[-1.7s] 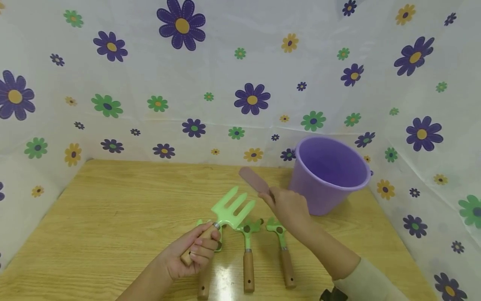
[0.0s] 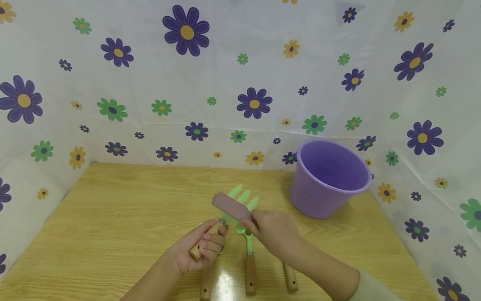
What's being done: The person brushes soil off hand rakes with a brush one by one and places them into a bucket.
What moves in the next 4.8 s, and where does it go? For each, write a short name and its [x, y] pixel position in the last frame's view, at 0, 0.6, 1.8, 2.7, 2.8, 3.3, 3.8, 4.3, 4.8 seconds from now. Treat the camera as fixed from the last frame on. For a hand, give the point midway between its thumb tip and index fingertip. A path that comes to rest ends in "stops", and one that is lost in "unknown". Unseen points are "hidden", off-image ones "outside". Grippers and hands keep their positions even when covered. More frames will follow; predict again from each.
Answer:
mauve cleaning brush: [243, 213] [245, 213] [261, 200] [269, 194] [270, 194] [268, 194] [256, 204] [248, 216] [246, 217]
right hand: [242, 222] [242, 221] [255, 207] [263, 201] [264, 201] [263, 200] [254, 212] [245, 223] [244, 224]

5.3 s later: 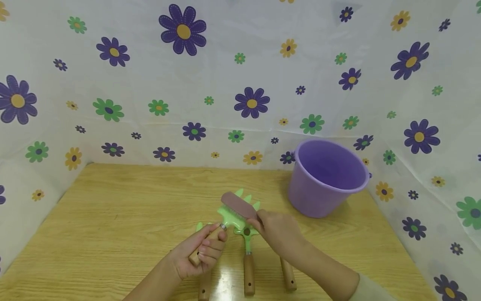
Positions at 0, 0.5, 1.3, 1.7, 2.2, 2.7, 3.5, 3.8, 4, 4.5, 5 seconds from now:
mauve cleaning brush: [250, 213] [255, 209] [260, 202] [266, 197] [272, 191] [268, 190] [242, 214] [239, 220] [241, 219] [247, 214] [250, 208]
right hand: [248, 220] [252, 215] [256, 210] [260, 204] [267, 199] [262, 199] [240, 223] [237, 225] [238, 224] [243, 221] [247, 216]

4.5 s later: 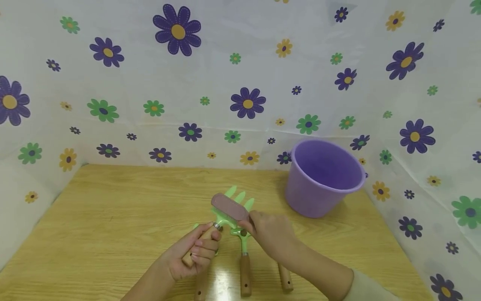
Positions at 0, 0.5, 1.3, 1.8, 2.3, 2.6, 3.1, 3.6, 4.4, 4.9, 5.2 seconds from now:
green hand fork with wooden handle: [220, 224] [220, 223] [221, 227] [218, 228] [218, 218] [222, 212] [234, 199] [263, 195] [289, 180] [294, 172] [298, 164]
mauve cleaning brush: [243, 215] [246, 208] [258, 201] [271, 199] [289, 208] [298, 217] [313, 225] [313, 235] [322, 244] [321, 247] [322, 249]
left hand: [207, 224] [208, 224] [209, 228] [207, 229] [207, 220] [214, 217] [229, 207] [247, 203] [273, 187] [279, 179] [288, 163]
right hand: [239, 222] [243, 216] [254, 208] [264, 207] [282, 215] [290, 221] [302, 228] [304, 236] [314, 246] [313, 249] [314, 251]

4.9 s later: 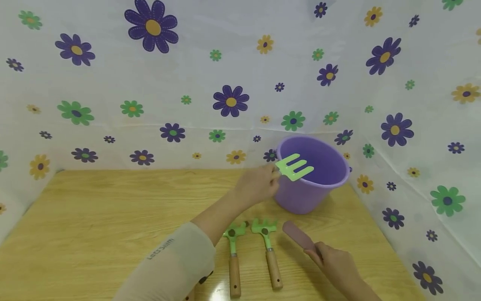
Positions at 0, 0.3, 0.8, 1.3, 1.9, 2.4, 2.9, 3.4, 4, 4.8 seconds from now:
green hand fork with wooden handle: [280, 170] [283, 162] [291, 160] [298, 164] [294, 167] stops
mauve cleaning brush: [308, 244] [309, 246] [308, 244] [308, 244] [308, 238] [307, 236] [302, 234] [297, 232] [292, 220] [282, 215]
green hand fork with wooden handle: [190, 295] [190, 295] [190, 295] [190, 295] [190, 295] [190, 295] [190, 295] [190, 295] [190, 295] [190, 264]
left hand: [265, 177] [273, 161] [283, 160] [285, 172] [283, 188] [260, 201] [226, 219] [199, 246] [184, 262] [183, 271]
right hand: [301, 247] [302, 248] [300, 245] [299, 244] [299, 239] [298, 236] [294, 235] [290, 233] [286, 226] [277, 220]

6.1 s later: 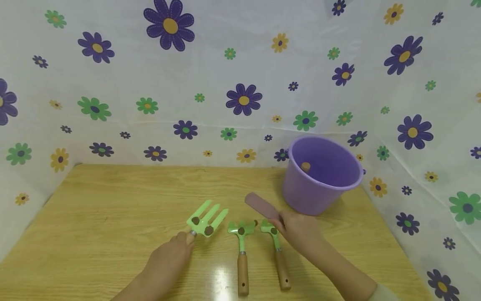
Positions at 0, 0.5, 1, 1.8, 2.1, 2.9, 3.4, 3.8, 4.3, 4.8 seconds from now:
mauve cleaning brush: [273, 214] [245, 214] [231, 224] [228, 222] [228, 221] [238, 205] [243, 202] [235, 208] [224, 221] [222, 224]
green hand fork with wooden handle: [193, 233] [195, 231] [207, 228] [206, 225] [205, 228] [191, 232] [188, 233] [191, 232] [197, 230] [198, 231]
left hand: [184, 242] [190, 240] [199, 235] [197, 234] [196, 236] [187, 239] [185, 240] [186, 239] [191, 235] [192, 238]
right hand: [268, 219] [242, 220] [229, 227] [227, 226] [227, 224] [237, 211] [239, 208] [232, 214] [224, 225] [223, 229]

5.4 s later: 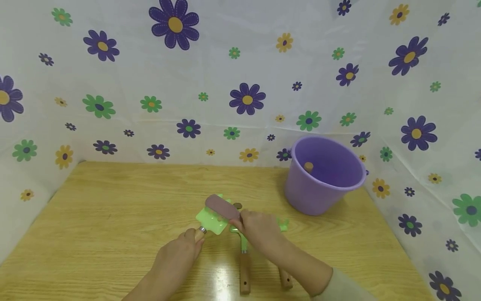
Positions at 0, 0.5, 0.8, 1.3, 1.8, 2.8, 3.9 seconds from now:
mauve cleaning brush: [234, 214] [242, 201] [245, 199] [244, 198] [234, 209] [231, 215] [245, 203]
right hand: [232, 219] [240, 209] [241, 206] [241, 206] [232, 215] [231, 221] [242, 209]

